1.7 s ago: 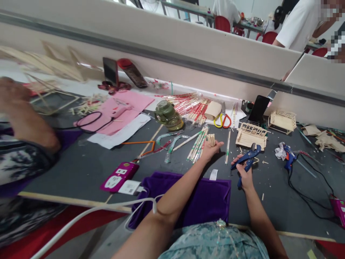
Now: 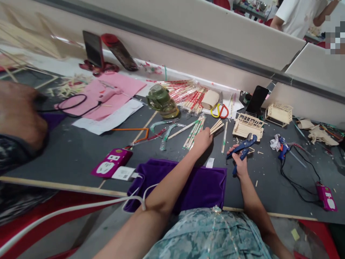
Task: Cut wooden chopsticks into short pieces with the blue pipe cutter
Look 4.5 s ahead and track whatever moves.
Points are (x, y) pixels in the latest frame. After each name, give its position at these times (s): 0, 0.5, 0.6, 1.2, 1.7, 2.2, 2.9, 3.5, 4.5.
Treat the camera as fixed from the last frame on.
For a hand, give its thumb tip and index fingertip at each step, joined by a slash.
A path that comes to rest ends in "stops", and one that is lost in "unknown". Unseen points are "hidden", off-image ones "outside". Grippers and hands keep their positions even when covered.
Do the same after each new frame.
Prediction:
blue pipe cutter: (244, 147) (244, 147) (244, 146) (243, 152) (241, 151) (245, 146) (229, 144) (231, 146) (225, 153)
clear chopstick wrapper with green print: (224, 136) (224, 136) (224, 136) (224, 136) (222, 141) (228, 151) (218, 147) (223, 146) hidden
wooden chopstick: (224, 136) (224, 136) (224, 136) (224, 136) (221, 141) (229, 150) (219, 145) (224, 146) hidden
wooden chopstick: (225, 136) (225, 136) (225, 136) (225, 136) (222, 141) (229, 151) (219, 146) (224, 146) hidden
left hand: (214, 135)/(211, 134) (214, 140)/(212, 135) (213, 141)/(211, 137) (225, 143)/(223, 143) (219, 148)/(217, 149) (222, 160)/(222, 158) (216, 155)/(218, 156) (218, 157)/(219, 158) (219, 159)/(221, 159)
right hand: (233, 153)/(235, 148) (233, 153)/(235, 148) (233, 154)/(235, 148) (232, 160)/(234, 153) (229, 161)/(231, 155) (229, 153)/(232, 150) (218, 150)/(221, 147) (221, 151)/(223, 150) (221, 157)/(222, 151)

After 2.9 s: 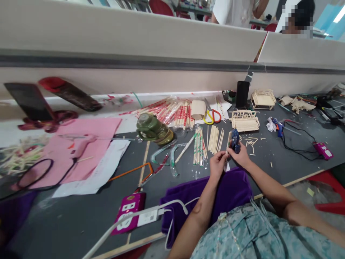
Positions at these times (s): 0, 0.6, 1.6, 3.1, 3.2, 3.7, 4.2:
blue pipe cutter: (235, 140) (237, 141) (236, 148) (261, 127) (263, 127) (267, 124) (278, 124)
clear chopstick wrapper with green print: (227, 145) (232, 143) hidden (240, 141) (242, 143) (236, 146) (217, 139)
wooden chopstick: (227, 144) (232, 142) hidden (244, 138) (246, 140) (245, 139) (250, 145)
wooden chopstick: (228, 145) (233, 143) hidden (245, 138) (247, 141) (247, 140) (251, 147)
left hand: (228, 154)/(228, 154) (230, 155)/(231, 155) (232, 156)/(233, 156) (234, 150)/(234, 153) (235, 151)/(236, 154) (230, 152)/(230, 156) (217, 140)/(218, 143)
right hand: (228, 149)/(229, 145) (231, 149)/(232, 147) (234, 153)/(232, 148) (248, 132)/(249, 131) (250, 131)/(252, 130) (252, 129)/(256, 129) (262, 128)/(265, 127)

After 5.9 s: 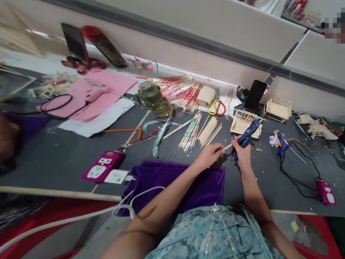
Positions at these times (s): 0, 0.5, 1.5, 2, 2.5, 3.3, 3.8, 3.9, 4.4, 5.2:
blue pipe cutter: (247, 135) (245, 137) (232, 156) (227, 158) (226, 157) stops
wooden chopstick: (227, 147) (186, 142) (191, 131) stops
wooden chopstick: (228, 147) (214, 153) (225, 150) (224, 149) (224, 147) hidden hidden hidden hidden hidden
left hand: (227, 152)/(226, 154) (203, 135)/(204, 136) (230, 152)/(229, 155) (229, 154)/(227, 158) (229, 150)/(227, 155) (223, 146)/(221, 149) (223, 149)/(221, 154) (223, 149)/(221, 155) (224, 152)/(224, 156) (227, 149)/(226, 154)
right hand: (232, 140)/(237, 139) (231, 143)/(235, 141) (231, 166)/(237, 156) (229, 169)/(231, 160) (227, 167)/(230, 163) (226, 167)/(229, 158) (226, 168)/(229, 158) (226, 169)/(229, 158) (227, 170)/(229, 160) (225, 168)/(228, 162)

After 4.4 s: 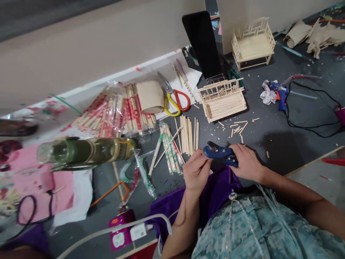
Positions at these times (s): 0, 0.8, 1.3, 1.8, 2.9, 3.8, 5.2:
blue pipe cutter: (219, 153) (220, 150) (221, 147) (220, 144) (217, 149) (218, 154) (219, 146)
left hand: (213, 156)/(216, 161) (214, 150)/(217, 155) (216, 148)/(218, 151) (216, 145)/(218, 145) (203, 150)/(204, 149) (210, 160)/(213, 165) (212, 147)/(214, 150)
right hand: (231, 163)/(228, 151) (229, 161)/(229, 152) (230, 158)/(230, 152) (227, 153)/(230, 150) (227, 161)/(226, 147) (229, 164)/(228, 151) (229, 157)/(230, 151)

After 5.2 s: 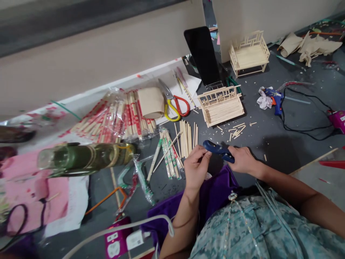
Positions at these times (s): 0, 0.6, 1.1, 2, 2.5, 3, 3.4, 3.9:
blue pipe cutter: (218, 150) (216, 149) (215, 158) stops
left hand: (211, 151)/(213, 154) (203, 151)/(205, 150) unknown
right hand: (228, 160)/(229, 155) (226, 160)/(227, 154) (226, 168)/(226, 158) (228, 168)/(226, 156) stops

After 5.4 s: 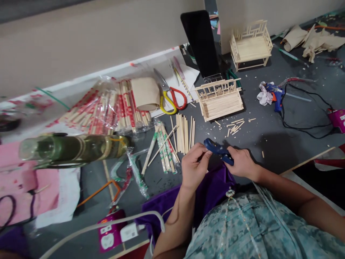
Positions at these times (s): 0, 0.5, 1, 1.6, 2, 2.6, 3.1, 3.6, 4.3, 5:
blue pipe cutter: (218, 150) (216, 147) (244, 132) (244, 133) (243, 130) (243, 134) (242, 134) (242, 133) (240, 134) (216, 146)
wooden chopstick: hidden (203, 146) (190, 139) (191, 124) hidden hidden hidden hidden hidden hidden
left hand: (211, 150)/(212, 156) (206, 147)/(206, 148) (186, 140)/(190, 137) (194, 132)/(194, 134) (191, 134)/(193, 134) (172, 136)/(174, 131) (185, 134)/(191, 132) (184, 135)/(196, 133) (184, 133)/(194, 135) (204, 156)/(208, 158)
right hand: (225, 160)/(227, 155) (223, 158)/(225, 155) (233, 141)/(234, 140) (234, 141)/(235, 139) (233, 140)/(234, 137) (232, 142)/(233, 139) (232, 143)/(233, 139) (232, 143)/(232, 139) (230, 144)/(231, 141) (230, 154)/(226, 140)

